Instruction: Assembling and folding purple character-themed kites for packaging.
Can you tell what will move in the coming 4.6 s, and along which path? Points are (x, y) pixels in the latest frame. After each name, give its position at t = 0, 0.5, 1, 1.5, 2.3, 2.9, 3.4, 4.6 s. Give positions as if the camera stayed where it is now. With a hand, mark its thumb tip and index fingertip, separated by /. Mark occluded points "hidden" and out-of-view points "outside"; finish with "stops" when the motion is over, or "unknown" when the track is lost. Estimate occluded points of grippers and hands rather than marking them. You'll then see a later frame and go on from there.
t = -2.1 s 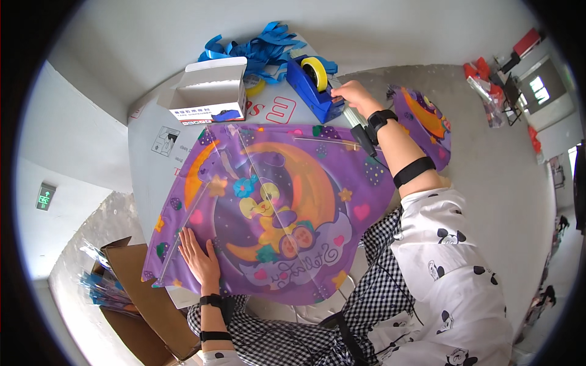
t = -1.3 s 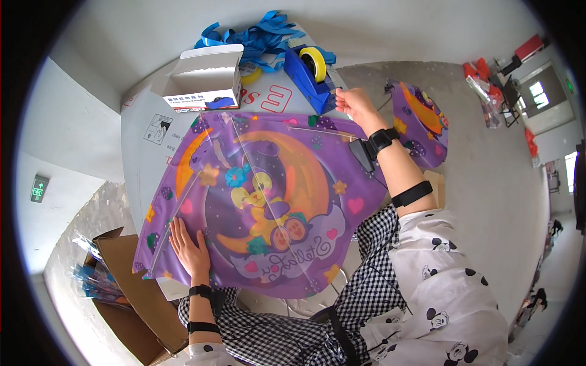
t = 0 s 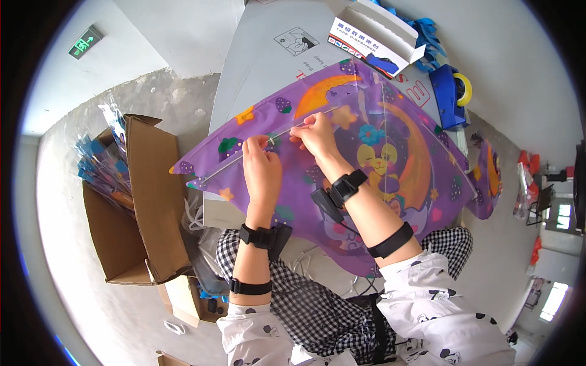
left hand: (267, 153)/(264, 139) (270, 153)/(269, 134) (278, 154)/(284, 125) (280, 146)/(285, 125) (269, 155)/(282, 125) (271, 158)/(284, 130) (276, 199)/(289, 173) (246, 173)/(256, 152)
right hand: (293, 127)/(306, 118) (297, 125)/(309, 118) (299, 125)/(306, 118) (298, 122)/(296, 123) (479, 143)/(479, 143) (454, 110)/(452, 113) (460, 107)/(458, 111) (443, 131)/(441, 131)

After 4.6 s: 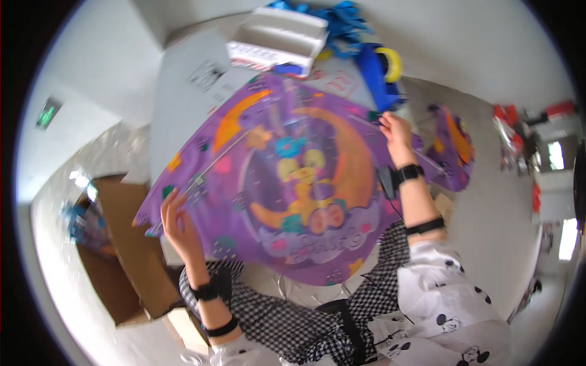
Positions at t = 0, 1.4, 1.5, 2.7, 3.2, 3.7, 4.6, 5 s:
purple cartoon kite with rods: (300, 177) (300, 177) (300, 177) (300, 177) (300, 177) (299, 182) (303, 184) (414, 216)
left hand: (183, 215)/(184, 195) (182, 198)/(183, 189) (183, 198)/(183, 188) (186, 202)/(185, 187) (192, 204)/(180, 182) (198, 198)/(172, 186) (256, 259)/(257, 264) (324, 276)/(325, 274)
right hand: (383, 112)/(381, 112) (201, 183)/(207, 174) (201, 182)/(208, 173) (227, 213)/(231, 211) (379, 250)/(382, 246) (350, 253)/(352, 244) (398, 190)/(394, 193) (532, 193)/(528, 180)

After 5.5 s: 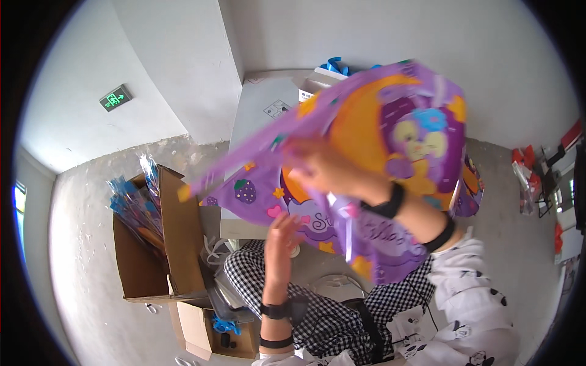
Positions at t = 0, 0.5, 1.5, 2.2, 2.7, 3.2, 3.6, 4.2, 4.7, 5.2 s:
purple cartoon kite with rods: (398, 156) (324, 183) (321, 184) (323, 188) (328, 188) (329, 189) (299, 182) (298, 181) (314, 180) (311, 178)
left hand: (275, 229)/(286, 213) (239, 203)/(239, 202) (226, 214)/(224, 212) (228, 215)/(226, 217) (226, 218)/(221, 227) (304, 248)/(307, 250) (272, 241)/(273, 247) (288, 252)/(284, 254) (325, 253)/(324, 256) (336, 264)/(335, 265)
right hand: (296, 173)/(288, 155) (330, 219)/(331, 200) (412, 189)/(420, 181) (425, 172)/(427, 173) (428, 173)/(434, 167) (367, 214)/(372, 194) (344, 210)/(349, 190) (451, 202)/(459, 194) (458, 198)/(461, 199) (461, 215)/(459, 219)

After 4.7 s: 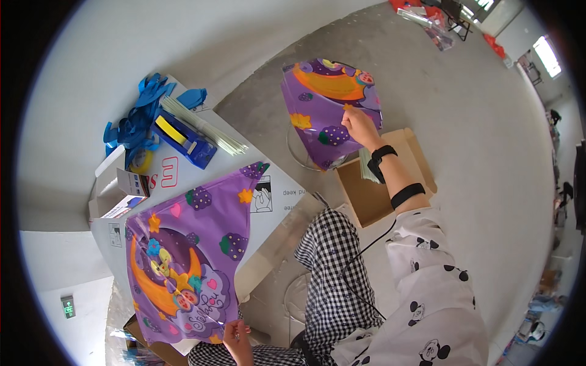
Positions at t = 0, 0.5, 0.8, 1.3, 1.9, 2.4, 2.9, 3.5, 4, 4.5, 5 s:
purple cartoon kite with rods: (174, 277) (158, 279) stops
purple cartoon kite sheet: hidden hidden hidden (337, 110) (349, 105) (223, 302) (224, 298) (216, 303) (202, 298) (200, 266) (189, 275)
purple cartoon kite sheet: (331, 102) (328, 102) (327, 103) (328, 102) (348, 104) (215, 307) (217, 305) (210, 310) (256, 219) (353, 94) (338, 106)
left hand: (237, 323)/(240, 325) (252, 326)/(254, 325) (255, 325)/(258, 327) (259, 327)/(261, 327) (261, 331)/(262, 328) (227, 352)/(230, 339) (233, 337)/(240, 336) (234, 337)/(239, 339) (180, 331)/(186, 330) (198, 323)/(197, 322) (176, 312)/(172, 311)
right hand: (341, 122)/(345, 121) (363, 134)/(365, 139) (363, 133)/(367, 136) (389, 99)/(389, 100) (396, 93)/(387, 84) (245, 360)/(238, 350) (252, 352)/(238, 340) (242, 338)/(242, 334) (323, 157)/(321, 154) (374, 116)/(375, 114) (372, 122)/(373, 124)

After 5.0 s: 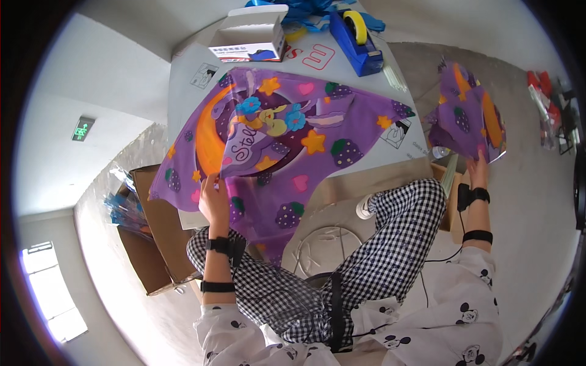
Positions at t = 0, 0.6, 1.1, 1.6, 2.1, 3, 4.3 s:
purple cartoon kite sheet: (266, 151) (265, 156) (262, 163) (260, 160) (240, 173) (251, 184) (254, 180)
purple cartoon kite sheet: (469, 119) (457, 127) stops
left hand: (223, 177)/(217, 174) (261, 218)/(265, 223) (270, 227)/(266, 225) (289, 230)/(291, 231) (284, 204)/(289, 211) (267, 230)/(281, 233) (273, 236)/(273, 241)
right hand: (481, 150)/(479, 152) (275, 230)/(270, 216) (289, 235)/(286, 222) (298, 233)/(294, 220) (280, 215)/(275, 203) (278, 233)/(276, 230) (287, 243)/(281, 232)

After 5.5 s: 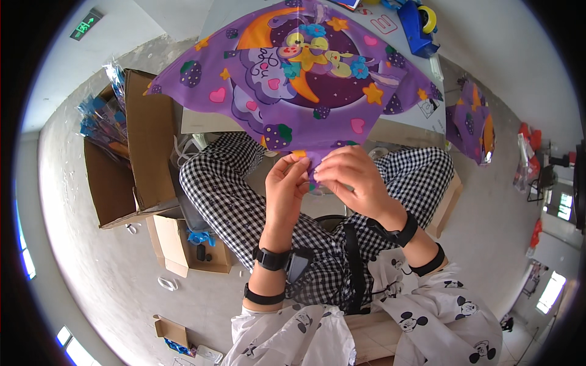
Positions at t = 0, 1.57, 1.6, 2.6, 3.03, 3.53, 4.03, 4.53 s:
left hand: (302, 159)/(303, 157) (325, 176)/(323, 171) (325, 176)/(324, 171) (316, 173)/(328, 172) (313, 173)/(326, 172) (310, 172)/(324, 168) (311, 171)/(324, 169) (314, 168)/(321, 170)
right hand: (325, 180)/(323, 174) (329, 169)/(326, 162) (329, 168)/(326, 162) (330, 169)/(323, 164) (329, 169)/(323, 164) (328, 169)/(322, 165) (328, 169)/(322, 164) (329, 170)/(330, 163)

